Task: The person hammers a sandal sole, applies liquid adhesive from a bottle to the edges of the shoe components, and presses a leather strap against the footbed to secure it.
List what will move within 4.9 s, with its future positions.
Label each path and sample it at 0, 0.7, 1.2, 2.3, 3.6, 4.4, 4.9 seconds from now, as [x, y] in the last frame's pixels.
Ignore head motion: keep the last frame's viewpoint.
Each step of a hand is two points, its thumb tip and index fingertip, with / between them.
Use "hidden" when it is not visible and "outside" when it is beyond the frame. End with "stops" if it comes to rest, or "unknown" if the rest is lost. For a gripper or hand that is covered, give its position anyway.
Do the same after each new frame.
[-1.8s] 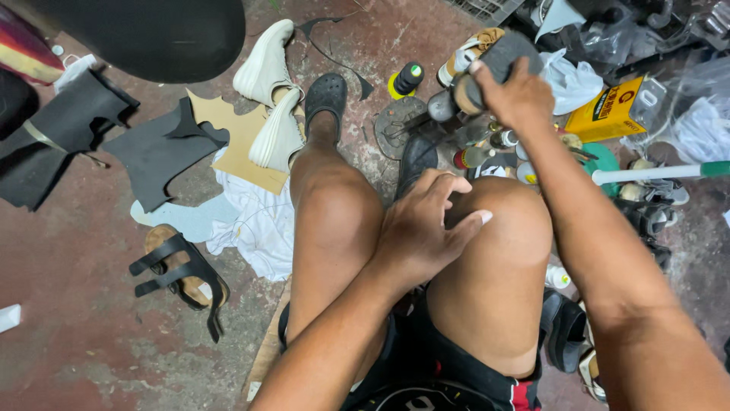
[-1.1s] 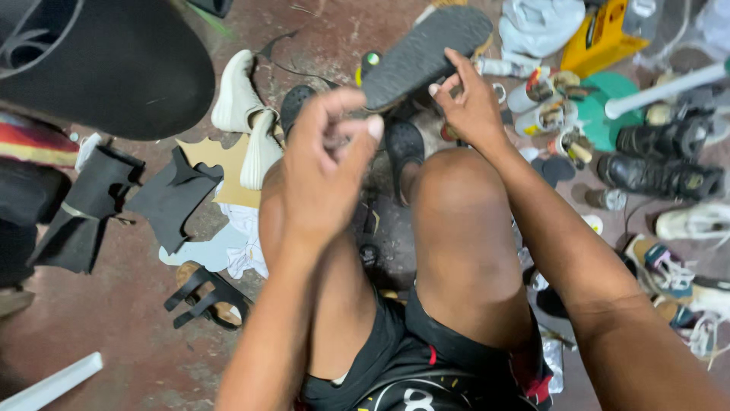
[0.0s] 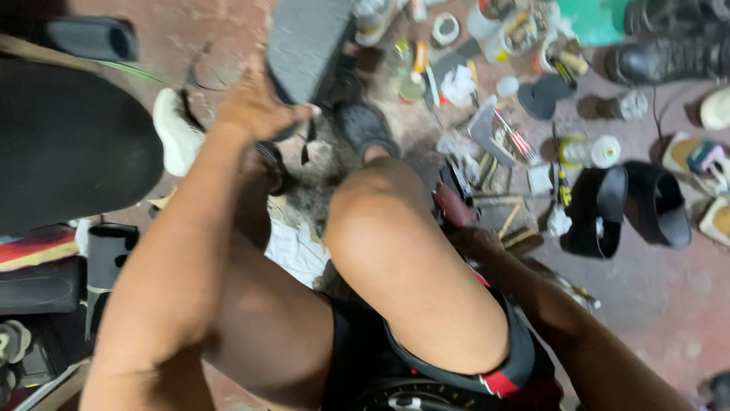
sandal with dark grey rubber sole: [308, 46] [323, 33] [326, 43] [337, 43] [308, 38] [323, 46] [317, 41]
wooden-handled claw hammer: hidden outside outside [329, 24] [368, 26] outside outside
left hand: [312, 115]/[246, 42] [328, 118]/[272, 59] [332, 124]/[270, 51] [345, 120]/[288, 58] [321, 105]/[262, 46] [326, 117]/[271, 68] [325, 119]/[266, 65]
right hand: [452, 240]/[452, 232] [504, 31]/[508, 30] outside [338, 39]/[344, 17] [384, 52]/[387, 45] outside outside

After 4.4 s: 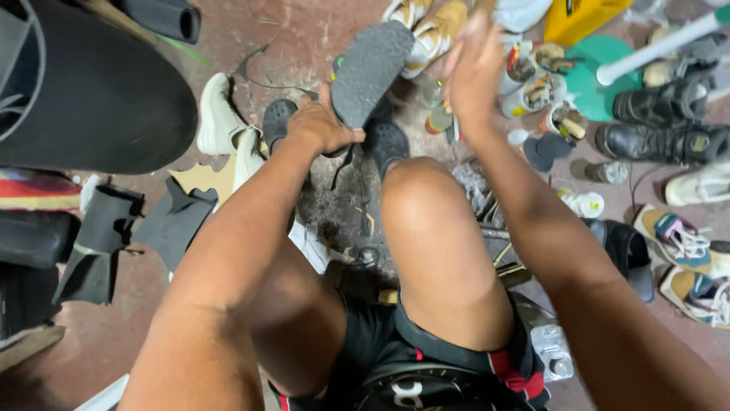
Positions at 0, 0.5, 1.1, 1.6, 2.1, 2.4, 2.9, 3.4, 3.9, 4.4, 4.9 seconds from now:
sandal with dark grey rubber sole: [370, 73] [365, 68] [375, 59] [378, 57] [378, 64] [384, 58] [389, 59] [382, 65] [371, 62] [376, 70] [372, 57]
wooden-handled claw hammer: [484, 14] [453, 8] [421, 2] [422, 38] [434, 14] outside [414, 32] [390, 61] [377, 57] [376, 48] [375, 37]
left hand: [361, 134]/[317, 84] [359, 136]/[314, 80] [369, 124]/[323, 58] [375, 120]/[330, 55] [370, 131]/[329, 66] [376, 121]/[332, 51] [381, 125]/[344, 67] [375, 118]/[327, 65] [335, 100]/[324, 101] [346, 103]/[331, 105] [340, 90]/[329, 94]
right hand: [459, 42]/[449, 48] [476, 13]/[466, 32] [433, 25]/[432, 44] [430, 48]/[429, 50] [489, 31]/[475, 50] outside/[458, 14] [437, 35]/[432, 53] [397, 72]/[406, 81] [382, 78]/[396, 92] [385, 19]/[391, 47] [373, 65]/[385, 69]

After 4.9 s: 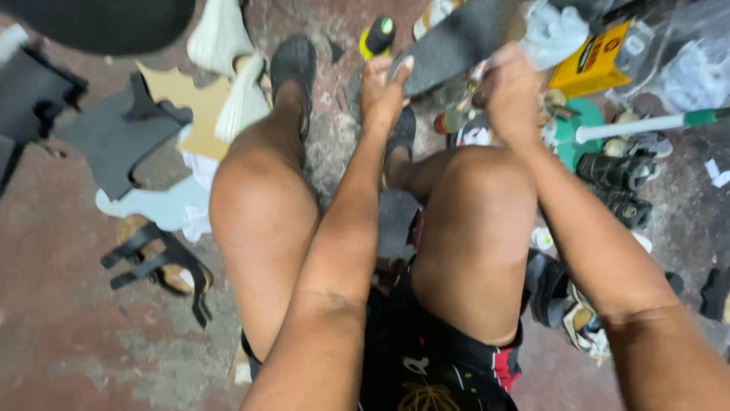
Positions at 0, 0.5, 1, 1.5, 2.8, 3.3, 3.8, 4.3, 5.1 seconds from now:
sandal with dark grey rubber sole: [454, 46] [460, 35] [472, 45] [464, 47] [475, 31] [484, 22] [492, 20] [489, 11] [477, 22]
wooden-handled claw hammer: [513, 32] [472, 27] [483, 53] [511, 16] [507, 34] [464, 29] [476, 63] [473, 57] [459, 69]
left hand: [411, 61]/[388, 59] [395, 82]/[396, 76] [425, 79]/[420, 80] [418, 88]/[415, 87] [443, 87]/[417, 40] [442, 79]/[412, 31] [452, 78]/[429, 26] [444, 71]/[422, 18] [445, 78]/[402, 55]
right hand: [504, 57]/[494, 66] [471, 51]/[475, 77] [477, 75]/[477, 97] [493, 58]/[488, 76] [479, 72]/[480, 85] [464, 60]/[469, 72] [466, 86]/[471, 106] [475, 90]/[478, 74] [454, 88]/[459, 110]

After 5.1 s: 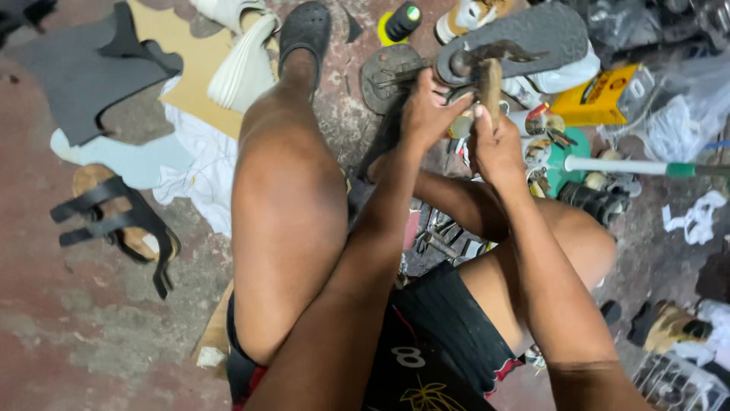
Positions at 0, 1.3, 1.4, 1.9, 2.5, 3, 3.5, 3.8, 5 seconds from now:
sandal with dark grey rubber sole: [513, 45] [502, 74] [495, 59] [494, 60] [506, 67] [482, 66] [509, 64] [510, 65] [471, 71]
wooden-handled claw hammer: [490, 87] [505, 51] [568, 37] [565, 59] [508, 95] [520, 109] [490, 101] [490, 103] [556, 103]
left hand: [470, 91]/[430, 59] [476, 88]/[440, 92] [469, 97]/[434, 103] [463, 84]/[432, 85] [428, 61]/[426, 66] [421, 62]/[427, 69] [437, 96]/[431, 61] [454, 107]/[444, 46] [431, 74]/[426, 50]
right hand: [482, 104]/[480, 127] [514, 72]/[505, 89] [544, 71]/[527, 87] [558, 89]/[544, 100] [496, 117]/[499, 127] [496, 137]/[490, 134] [481, 117]/[484, 125] [480, 120]/[484, 126] [524, 136]/[509, 144]

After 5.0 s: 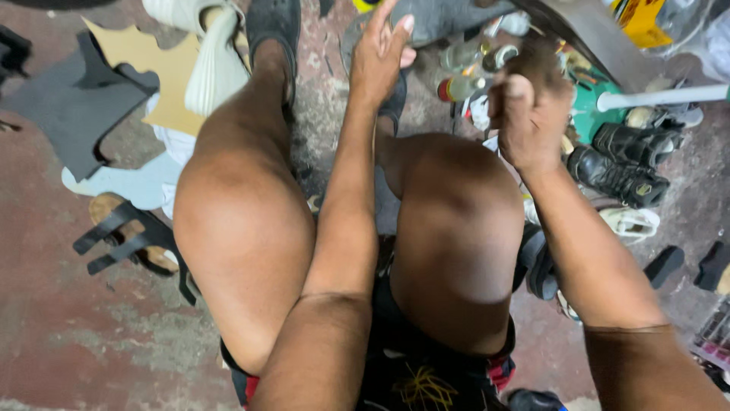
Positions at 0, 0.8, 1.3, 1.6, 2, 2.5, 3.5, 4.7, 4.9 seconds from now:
sandal with dark grey rubber sole: [456, 16] [491, 3] [445, 29] [450, 19] [451, 17] [470, 7] [466, 18] outside [468, 3]
wooden-handled claw hammer: [553, 40] [480, 63] [513, 75] [548, 40] [533, 47] [489, 64] [463, 45] [483, 17] [515, 11]
left hand: [410, 31]/[400, 3] [416, 21]/outside [407, 31]/[401, 17] [395, 25]/[385, 4] [396, 35]/[383, 10] [417, 23]/[391, 3] [420, 27]/outside [445, 46]/outside [443, 45]/outside
right hand: [517, 90]/[505, 100] [462, 87]/[477, 79] [483, 100]/[478, 108] [537, 86]/[510, 97] [513, 93]/[495, 110] [474, 84]/[468, 98] [459, 63]/[459, 73] [472, 48]/[468, 49] [509, 50]/[502, 55]

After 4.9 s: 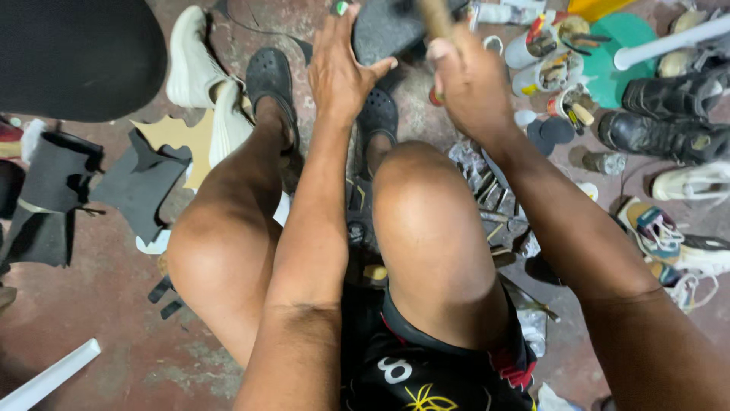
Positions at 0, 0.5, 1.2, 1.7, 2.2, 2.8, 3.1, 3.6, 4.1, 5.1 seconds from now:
sandal with dark grey rubber sole: [399, 23] [406, 14] [400, 11] [395, 8] outside [398, 27] [410, 13] outside [415, 4] outside
wooden-handled claw hammer: [436, 18] [532, 44] [465, 23] outside outside [468, 49] [463, 46] [503, 25] [526, 44] [488, 2]
left hand: [392, 65]/[355, 5] [389, 61]/outside [393, 61]/[354, 5] [394, 56]/outside [400, 57]/outside [390, 74]/[349, 23] [403, 61]/outside [403, 61]/outside [401, 56]/outside [415, 49]/outside
right hand: [440, 56]/[442, 59] [475, 77]/[469, 70] [452, 50]/[441, 35] [441, 27]/[437, 47] [484, 24]/[467, 36] [465, 84]/[457, 90] [464, 77]/[455, 96] [494, 66]/[475, 89] [480, 96]/[481, 105] [472, 38]/[486, 10]

